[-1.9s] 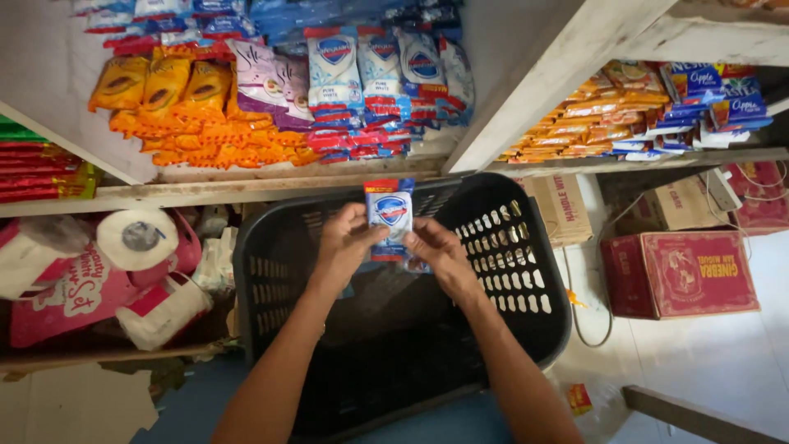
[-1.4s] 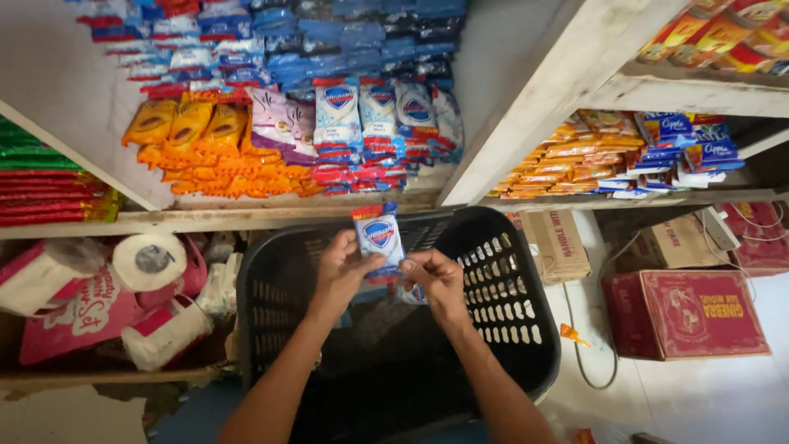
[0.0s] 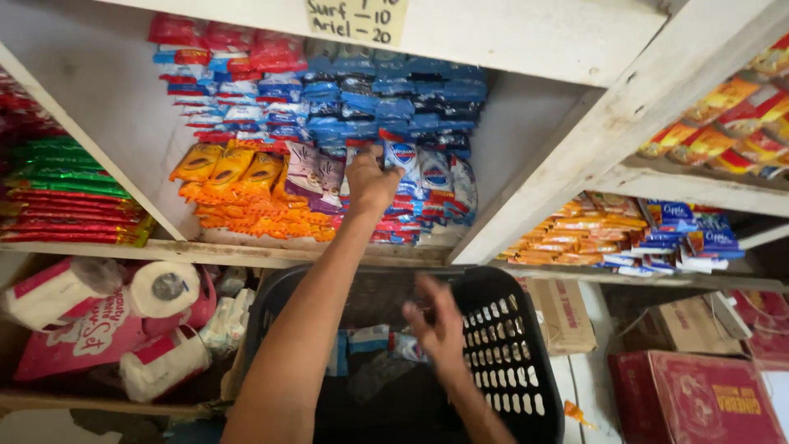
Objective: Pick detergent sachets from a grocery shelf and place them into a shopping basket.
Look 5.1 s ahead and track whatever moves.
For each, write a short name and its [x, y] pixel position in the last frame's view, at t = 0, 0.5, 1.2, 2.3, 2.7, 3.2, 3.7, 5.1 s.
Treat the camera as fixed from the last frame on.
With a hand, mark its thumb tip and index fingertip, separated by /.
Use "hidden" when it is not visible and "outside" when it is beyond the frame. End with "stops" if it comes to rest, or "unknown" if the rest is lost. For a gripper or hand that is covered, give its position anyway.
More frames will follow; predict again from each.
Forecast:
blue and white Safeguard sachet: [402, 164] [403, 164] [391, 181] stops
white Safeguard sachet: [338, 353] [338, 353] hidden [356, 324] [363, 333] [380, 313] [359, 281] [365, 280]
left hand: [399, 167]/[387, 153] [403, 186]/[396, 156] [382, 282]/[386, 267] [371, 317]/[375, 313] [368, 321]/[373, 313] [363, 289]/[356, 284] [346, 284]/[344, 263] [350, 292]/[345, 280]
right hand: [408, 307]/[422, 279] [418, 203]/[422, 174] [413, 260]/[411, 240] [359, 366]/[357, 359] [363, 366]/[363, 359] [395, 345]/[398, 321] [390, 294]/[390, 285] [402, 284]/[400, 277]

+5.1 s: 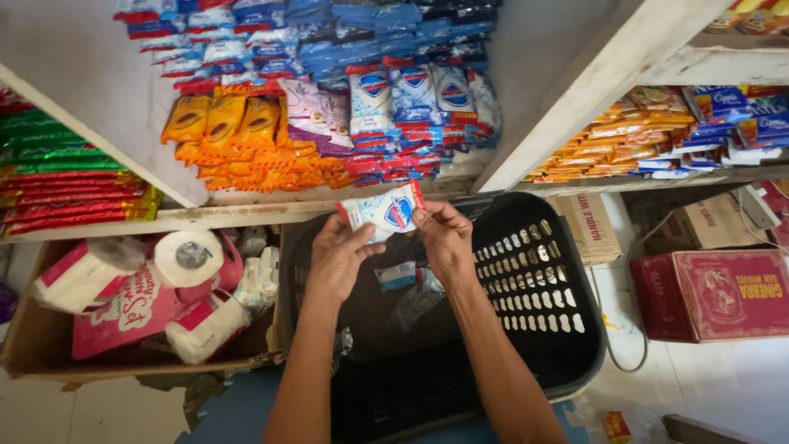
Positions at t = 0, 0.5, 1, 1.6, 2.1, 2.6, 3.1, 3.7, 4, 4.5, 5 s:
white Safeguard sachet: [382, 212] [390, 220] [397, 224] [362, 204] [335, 127] [354, 90] [348, 91] [356, 84] stops
left hand: [367, 226]/[360, 214] [378, 236]/[371, 218] [380, 241]/[378, 233] [364, 234]/[362, 216] [339, 164]/[330, 143] [351, 102]/[338, 85] [339, 96]/[327, 84] [320, 107]/[308, 98] [309, 158]/[302, 146] [396, 100]/[373, 65] [400, 90]/[380, 59]
right hand: [421, 211]/[418, 204] [419, 214]/[417, 209] [416, 214]/[415, 207] [379, 228]/[388, 205] [373, 234]/[379, 201] [386, 135]/[387, 93] [390, 134]/[385, 93] [408, 169]/[402, 121] [408, 235]/[402, 211] [409, 244]/[400, 213] [406, 241]/[400, 213]

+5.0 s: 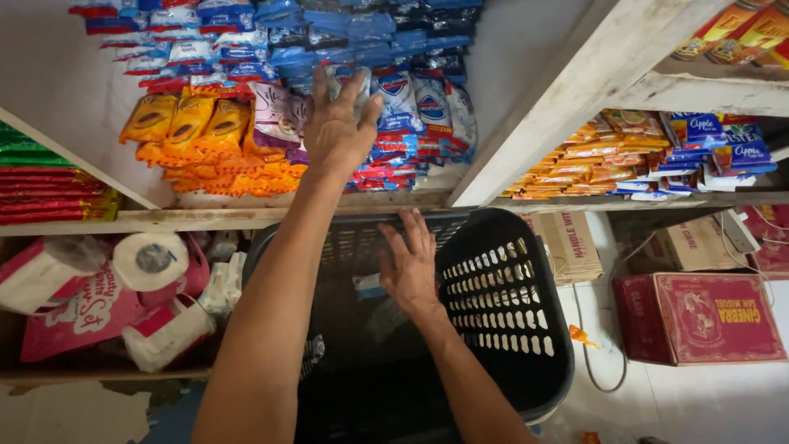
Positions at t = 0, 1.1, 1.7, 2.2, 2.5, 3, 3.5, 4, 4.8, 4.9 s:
white Safeguard sachet: [369, 285] [369, 285] [369, 285] [369, 285] [369, 285] [367, 251] [360, 256] [361, 245] [302, 182] [312, 193]
left hand: [383, 103]/[364, 71] [413, 158]/[405, 113] [369, 272]/[377, 245] [365, 287]/[379, 270] [362, 300]/[382, 278] [356, 278]/[367, 265] [350, 284]/[364, 265] [349, 271]/[351, 264] [367, 249]/[367, 238] [367, 248]/[366, 241]
right hand: [389, 255]/[383, 227] [385, 257]/[377, 224] [398, 238]/[399, 230] [401, 276]/[398, 254] [388, 279]/[389, 264] [385, 290]/[401, 279] [387, 295]/[389, 289] [398, 274]/[397, 266] [415, 263]/[415, 231] [404, 265]/[405, 240]

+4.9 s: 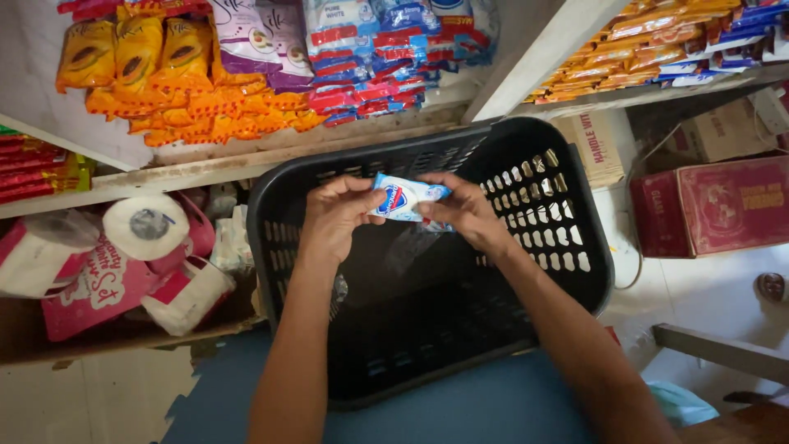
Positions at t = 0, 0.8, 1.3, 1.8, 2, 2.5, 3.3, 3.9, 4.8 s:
white Safeguard sachet: [408, 199] [412, 201] [386, 206] [382, 185] [424, 49] outside outside hidden hidden
left hand: [379, 193]/[376, 184] [373, 187]/[368, 189] [359, 187]/[358, 189] [338, 173]/[356, 180] [339, 172]/[357, 180] [348, 171]/[369, 169] [399, 69]/outside [388, 206]/[389, 160] [377, 232]/[376, 203]
right hand: [424, 208]/[421, 178] [438, 195]/[433, 194] [407, 238]/[386, 216] [445, 207]/[415, 187] [476, 94]/[488, 35] [464, 17]/outside [452, 44]/outside [415, 201]/[418, 192] [427, 257]/[430, 248]

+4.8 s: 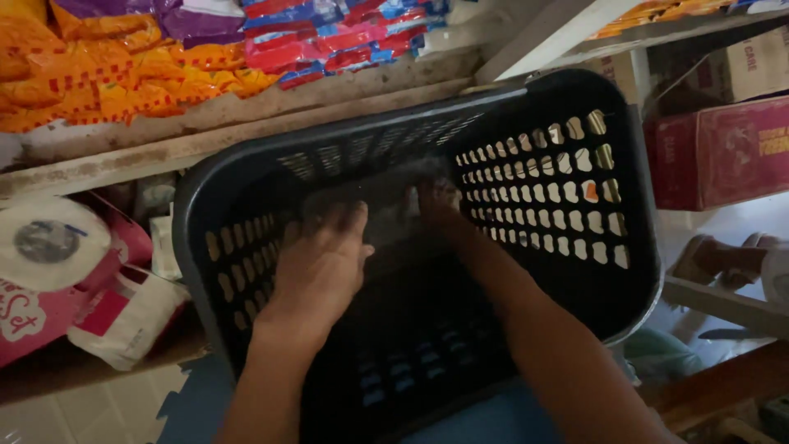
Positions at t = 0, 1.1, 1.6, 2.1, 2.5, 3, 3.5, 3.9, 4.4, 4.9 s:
white Safeguard sachet with red edge: [438, 197] [458, 347] [499, 402] outside [448, 301] outside outside outside outside outside
left hand: [366, 249]/[361, 208] [425, 379]/[430, 336] [456, 440]/[459, 405] outside/[488, 389] [399, 277]/[415, 251] [395, 239]/[403, 194] [417, 172]/[393, 101] outside outside [284, 305]/[211, 242]
right hand: [418, 238]/[419, 227] [514, 324]/[503, 316] [599, 348]/[586, 339] outside/[639, 423] [488, 374]/[453, 387] outside outside outside outside [550, 171]/[552, 139]

